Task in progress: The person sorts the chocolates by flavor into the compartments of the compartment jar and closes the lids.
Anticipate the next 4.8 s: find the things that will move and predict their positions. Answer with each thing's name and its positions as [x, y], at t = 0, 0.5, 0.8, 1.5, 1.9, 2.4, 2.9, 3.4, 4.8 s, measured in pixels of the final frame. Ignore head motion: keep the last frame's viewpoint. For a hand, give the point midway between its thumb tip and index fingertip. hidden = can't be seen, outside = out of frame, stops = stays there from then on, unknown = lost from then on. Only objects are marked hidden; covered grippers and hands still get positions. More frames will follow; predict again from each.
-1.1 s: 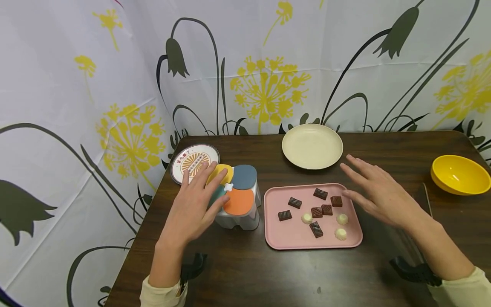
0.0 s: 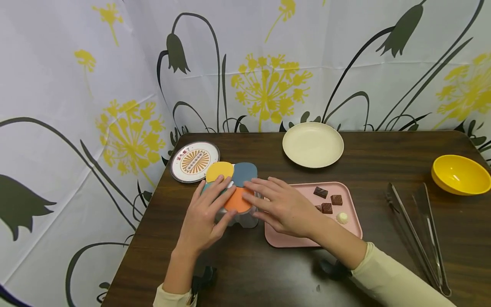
orange jar lid: [239, 200] [239, 200] [237, 201] [238, 201] [240, 201] [238, 200] [239, 197] [238, 193] [234, 183]
left hand: [227, 198] [227, 200] [228, 200] [229, 200] [230, 200] [229, 199] [232, 196] [228, 191] [223, 183]
right hand: [240, 205] [237, 203] [238, 201] [238, 200] [238, 199] [238, 198] [236, 198] [236, 190] [241, 185]

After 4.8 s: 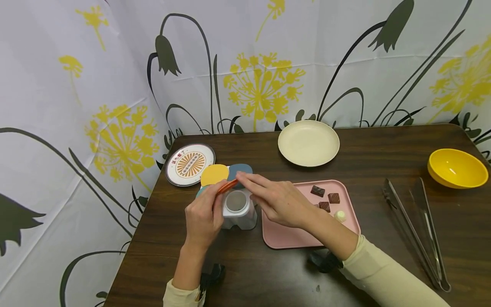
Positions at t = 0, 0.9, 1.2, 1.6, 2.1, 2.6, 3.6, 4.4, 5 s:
metal tongs: [423, 229] [423, 229] [423, 229] [423, 229] [423, 229] [423, 229] [429, 223] [388, 215] [374, 215]
right hand: [236, 188] [246, 194] [285, 191] [355, 193] [406, 210] [407, 220] [418, 219] [365, 209] [353, 210]

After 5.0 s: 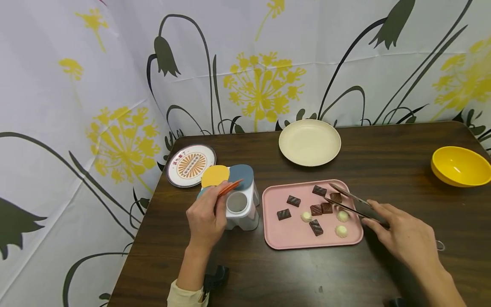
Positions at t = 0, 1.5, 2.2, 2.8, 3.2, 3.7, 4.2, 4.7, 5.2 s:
metal tongs: [376, 216] [366, 209] [311, 204] [281, 206] [281, 206] [281, 206] [281, 205] [328, 187] [364, 204]
square milk chocolate: [336, 198] [327, 190] [270, 194] [242, 200] [241, 201] [241, 201] hidden hidden hidden
right hand: [355, 210] [348, 203] [297, 202] [267, 206] [267, 206] [266, 205] [266, 204] [310, 185] [342, 202]

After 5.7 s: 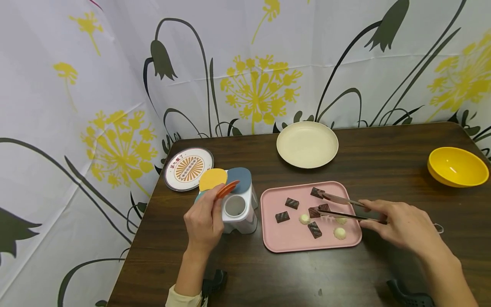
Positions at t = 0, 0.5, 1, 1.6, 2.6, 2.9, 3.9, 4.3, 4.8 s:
metal tongs: [368, 212] [367, 212] [370, 211] [366, 203] [283, 206] [278, 206] [278, 205] [312, 194] [349, 203]
square milk chocolate: [324, 209] [324, 209] [326, 205] [317, 195] [240, 207] [236, 207] hidden hidden hidden
right hand: [347, 211] [345, 212] [347, 210] [344, 202] [272, 206] [265, 207] [263, 206] [297, 195] [328, 202]

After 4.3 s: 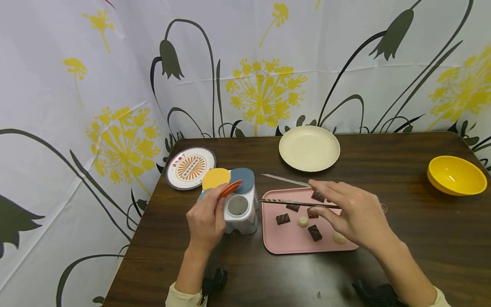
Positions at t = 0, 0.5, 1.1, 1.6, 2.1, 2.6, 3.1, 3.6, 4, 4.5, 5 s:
metal tongs: [316, 195] [351, 206] [353, 218] [353, 218] [354, 218] [354, 214] [342, 207] [307, 208] [292, 209] [282, 210] [280, 209]
square milk chocolate: [312, 213] [312, 213] [312, 213] [312, 211] [315, 208] [314, 204] [297, 197] [262, 202] [248, 206] [240, 207] [239, 206]
right hand: [301, 195] [330, 205] [332, 215] [333, 216] [334, 216] [336, 213] [323, 205] [291, 206] [276, 209] [268, 210] [266, 209]

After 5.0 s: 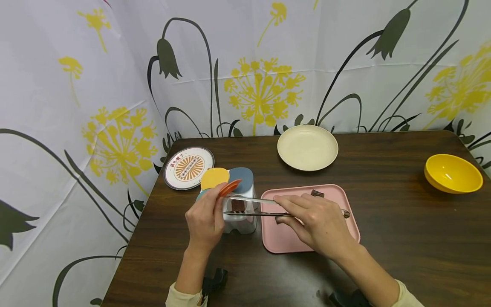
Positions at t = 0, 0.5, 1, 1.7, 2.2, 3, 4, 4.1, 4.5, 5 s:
metal tongs: [279, 208] [280, 208] [303, 206] [347, 198] [375, 209] [414, 226] [410, 230] stops
right hand: [266, 209] [267, 208] [285, 205] [329, 199] [352, 204] [396, 216] [390, 221] stops

